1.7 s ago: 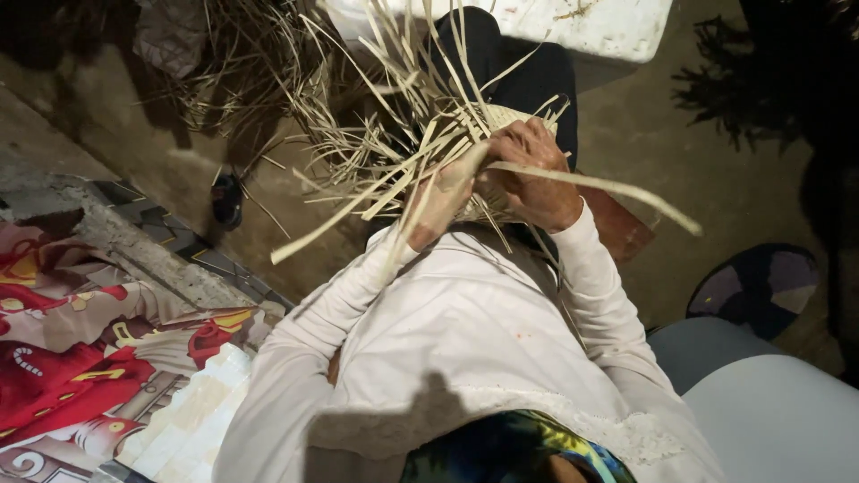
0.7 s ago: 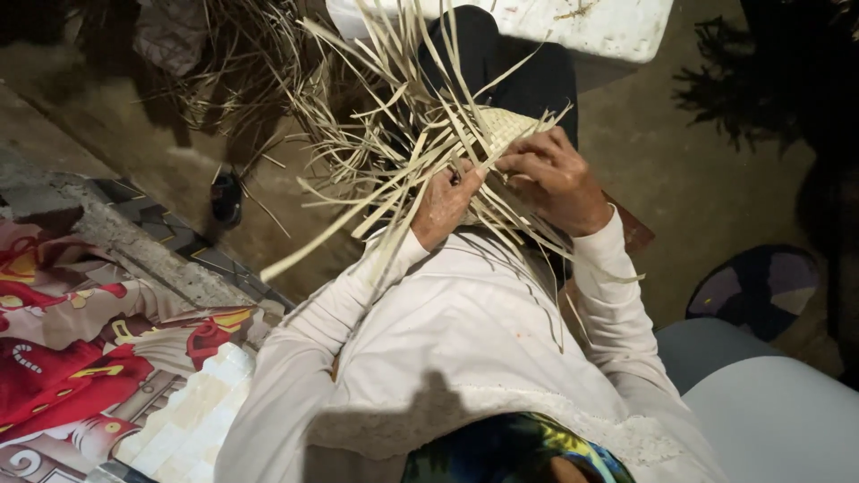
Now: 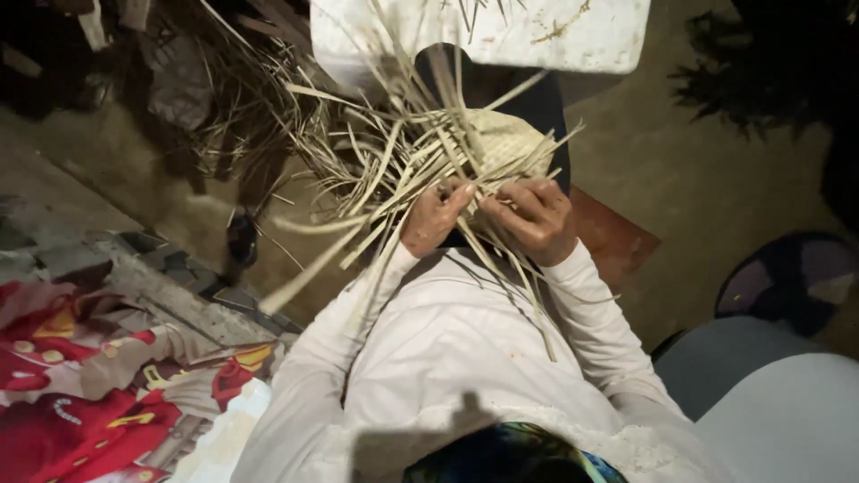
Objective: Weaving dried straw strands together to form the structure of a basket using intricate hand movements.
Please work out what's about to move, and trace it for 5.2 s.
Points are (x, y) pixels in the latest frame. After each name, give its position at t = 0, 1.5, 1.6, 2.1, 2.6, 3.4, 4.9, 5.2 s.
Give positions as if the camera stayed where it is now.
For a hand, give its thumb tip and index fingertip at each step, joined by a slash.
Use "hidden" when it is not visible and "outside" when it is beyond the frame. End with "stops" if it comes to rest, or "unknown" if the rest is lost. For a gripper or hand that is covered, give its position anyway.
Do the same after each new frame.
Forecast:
partly woven straw basket: (476, 156) (452, 155) (453, 158) (470, 163) (463, 163) (460, 168) (446, 163) (449, 162)
left hand: (473, 187)/(469, 201) (460, 191)/(452, 187) (458, 191)/(451, 191) (474, 198)/(457, 190) (471, 194)/(450, 183) (451, 210)/(471, 193) (427, 203)/(432, 199) (426, 200)/(437, 198)
right hand: (483, 198)/(487, 208) (457, 186)/(466, 178) (468, 192)/(474, 184) (495, 234)/(499, 238) (495, 200)/(485, 190) (504, 218)/(509, 227) (431, 207)/(427, 207) (422, 203)/(429, 205)

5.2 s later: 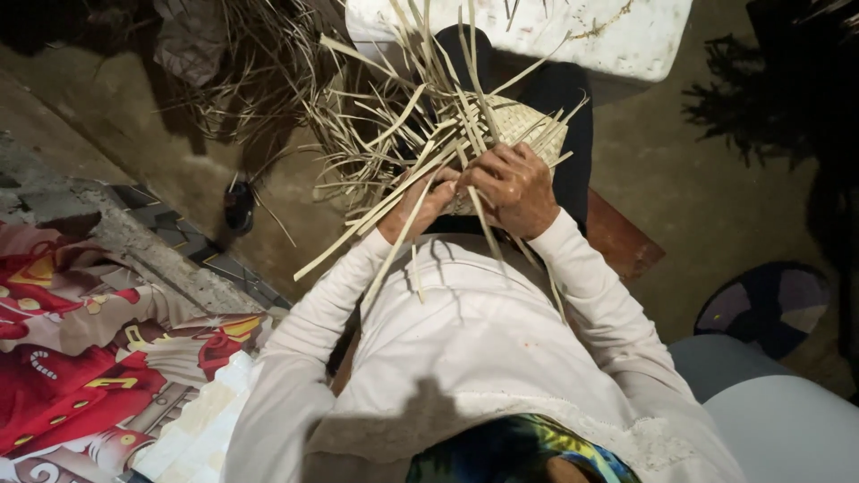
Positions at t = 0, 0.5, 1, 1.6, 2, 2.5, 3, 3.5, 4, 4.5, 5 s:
left hand: (457, 180)/(467, 179) (459, 187)/(463, 180) (473, 187)/(474, 189) (478, 189)/(474, 182) (478, 188)/(479, 193) (485, 180)/(484, 178) (482, 189)/(476, 176) (477, 187)/(477, 181) (489, 182)/(484, 181) (483, 177)/(482, 191) (483, 176)/(480, 197)
right hand: (461, 181)/(467, 184) (467, 194)/(482, 202) (479, 183)/(490, 191) (502, 168)/(512, 179) (534, 156)/(539, 172) (508, 163)/(513, 167) (492, 164)/(497, 166) (475, 175)/(483, 180) (485, 209)/(488, 211) (509, 180)/(511, 168) (497, 186)/(501, 190)

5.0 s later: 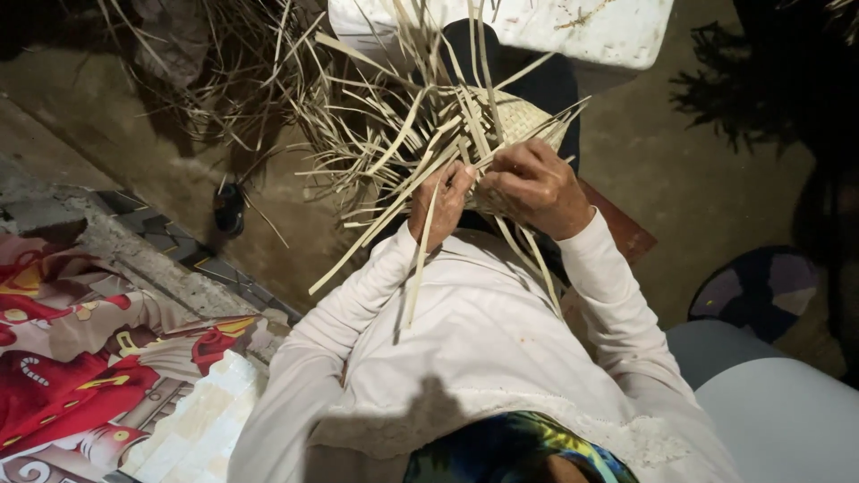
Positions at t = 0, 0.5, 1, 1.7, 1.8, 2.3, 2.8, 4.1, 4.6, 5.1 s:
left hand: (470, 167)/(468, 188) (473, 174)/(471, 178) (479, 169)/(471, 172) (483, 174)/(476, 157) (482, 176)/(471, 166) (484, 162)/(480, 164) (489, 171)/(483, 178) (484, 185)/(477, 183) (488, 173)/(467, 168) (471, 185)/(485, 185)
right hand: (483, 177)/(488, 180) (478, 187)/(485, 176) (499, 165)/(499, 151) (483, 181)/(489, 186) (486, 187)/(493, 193) (511, 174)/(504, 175) (505, 177)/(497, 169) (492, 173)/(495, 166) (505, 203)/(509, 210) (488, 172)/(483, 157)

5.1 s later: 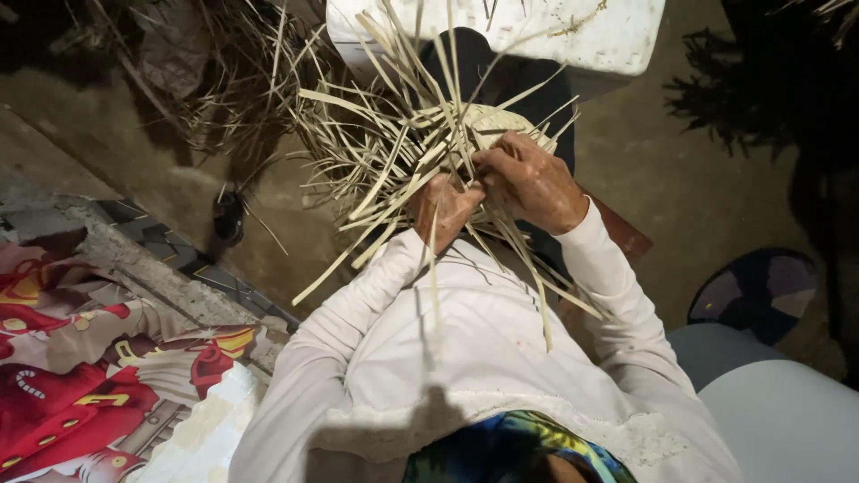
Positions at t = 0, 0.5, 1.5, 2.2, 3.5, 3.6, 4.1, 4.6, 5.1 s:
left hand: (469, 189)/(484, 189) (489, 183)/(472, 167) (405, 179)/(406, 174) (443, 190)/(438, 195) (446, 198)/(452, 191) (446, 198)/(447, 192) (447, 194)/(445, 196) (444, 200)/(445, 201) (455, 197)/(451, 199)
right hand: (487, 176)/(481, 162) (492, 196)/(505, 187) (483, 195)/(484, 180) (475, 201)/(481, 189) (445, 187)/(452, 186) (444, 186)/(454, 187) (457, 190)/(460, 193) (439, 208)/(440, 199) (470, 178)/(460, 183)

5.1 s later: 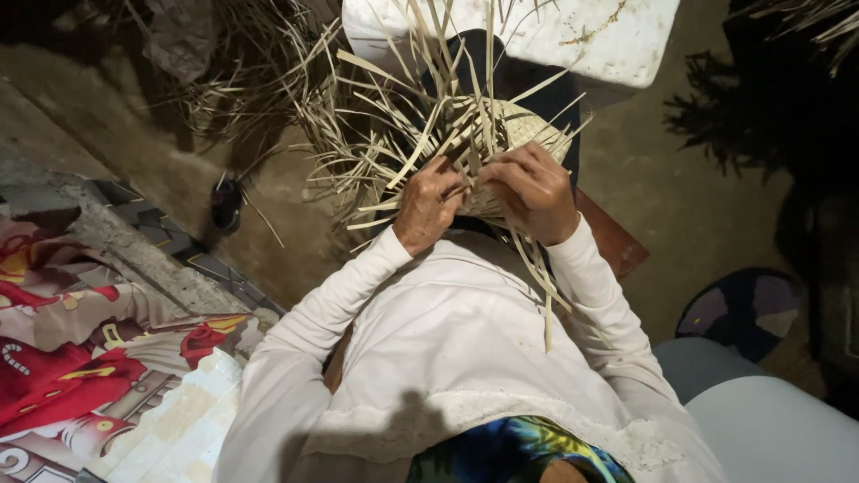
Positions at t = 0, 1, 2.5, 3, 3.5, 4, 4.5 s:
partly woven straw basket: (494, 148) (506, 150) (507, 153) (501, 158) (505, 156) stops
left hand: (469, 193)/(466, 195) (456, 197)/(476, 190) (493, 198)/(480, 209) (480, 190)/(474, 193) (469, 199)/(470, 192) (476, 206)/(479, 198) (487, 188)/(491, 190)
right hand: (489, 173)/(478, 178) (476, 187)/(485, 192) (503, 185)/(522, 194) (513, 181)/(517, 186) (489, 188)/(492, 180) (482, 184)/(496, 185) (499, 220)/(501, 218)

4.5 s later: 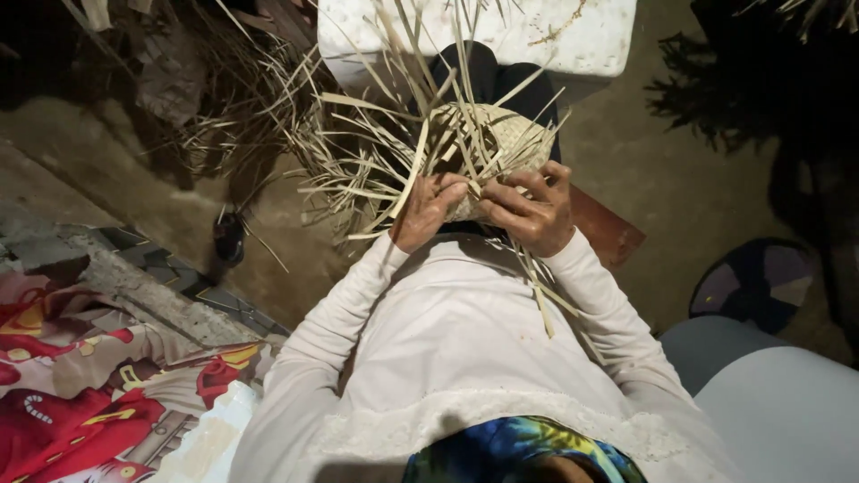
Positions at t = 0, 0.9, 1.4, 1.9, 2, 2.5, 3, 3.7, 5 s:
partly woven straw basket: (485, 152) (482, 151) (473, 153) (469, 150) (469, 150) (472, 150) (468, 154) (462, 152) (468, 159)
left hand: (469, 186)/(474, 187) (467, 178)/(467, 187) (452, 192)/(460, 193) (470, 175)/(464, 175) (465, 177)/(457, 179) (475, 170)/(462, 194) (469, 171)/(465, 186) (459, 177)/(456, 184) (470, 175)/(463, 179)
right hand: (477, 212)/(481, 211) (483, 175)/(481, 181) (462, 174)/(478, 174) (469, 167)/(474, 161) (468, 163)/(474, 161) (479, 197)/(493, 204) (489, 175)/(489, 171) (458, 162)/(475, 169) (536, 215)/(510, 187)

